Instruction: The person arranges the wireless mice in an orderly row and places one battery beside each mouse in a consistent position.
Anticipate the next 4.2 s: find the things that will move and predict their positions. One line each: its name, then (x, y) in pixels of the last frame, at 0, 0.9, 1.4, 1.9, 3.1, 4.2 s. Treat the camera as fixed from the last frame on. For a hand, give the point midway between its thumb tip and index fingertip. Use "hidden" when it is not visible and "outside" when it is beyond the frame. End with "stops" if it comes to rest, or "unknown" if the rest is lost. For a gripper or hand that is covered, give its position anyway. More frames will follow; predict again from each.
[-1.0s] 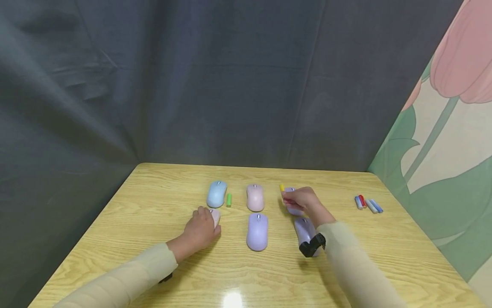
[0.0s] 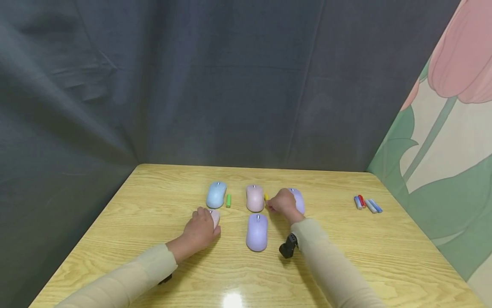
right hand: (274, 205) (276, 208) (276, 209) (275, 208) (297, 194) (367, 193)

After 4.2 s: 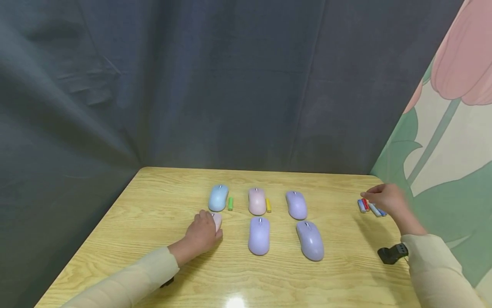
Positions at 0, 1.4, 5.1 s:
blue battery: (382, 212) hidden (361, 201)

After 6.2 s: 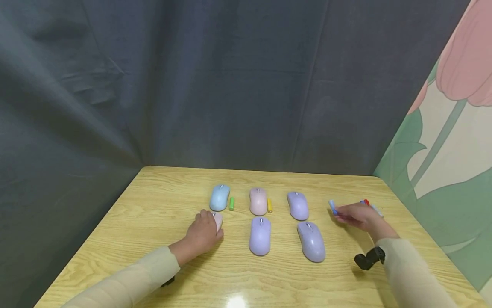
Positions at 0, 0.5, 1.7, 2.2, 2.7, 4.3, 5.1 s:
blue battery: (334, 208) (322, 213) (313, 213) stops
right hand: (339, 212) (329, 215) (322, 216) (320, 216) (320, 216) (334, 207) unknown

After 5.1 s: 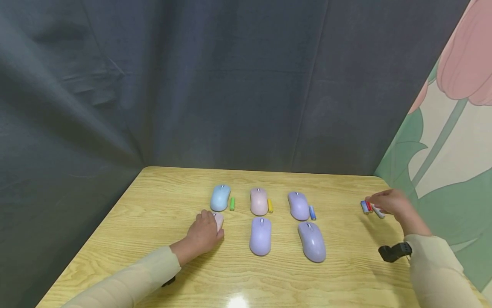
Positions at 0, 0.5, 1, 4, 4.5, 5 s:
pale gray-blue battery: (379, 213) (379, 213) (379, 213) hidden hidden (361, 206)

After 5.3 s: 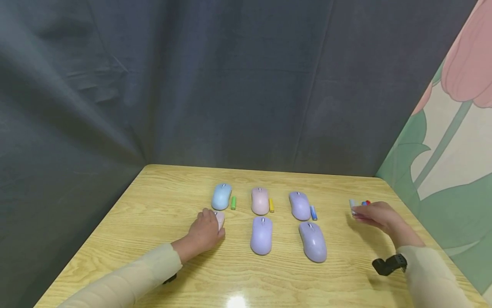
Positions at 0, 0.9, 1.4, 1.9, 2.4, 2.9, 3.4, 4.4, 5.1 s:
pale gray-blue battery: (353, 207) (311, 209) (291, 214) (271, 220) (257, 224) (243, 223) (233, 226) (230, 229) (229, 232)
right hand: (358, 212) (317, 212) (296, 217) (278, 223) (263, 227) (250, 227) (242, 231) (239, 234) (238, 236)

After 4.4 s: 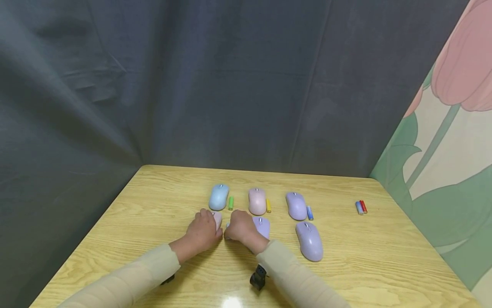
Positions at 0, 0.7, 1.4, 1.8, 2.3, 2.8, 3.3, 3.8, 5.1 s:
right hand: (237, 234) (235, 236) (236, 233) (236, 227) (250, 220) (271, 212) (302, 198) (333, 193) (375, 203)

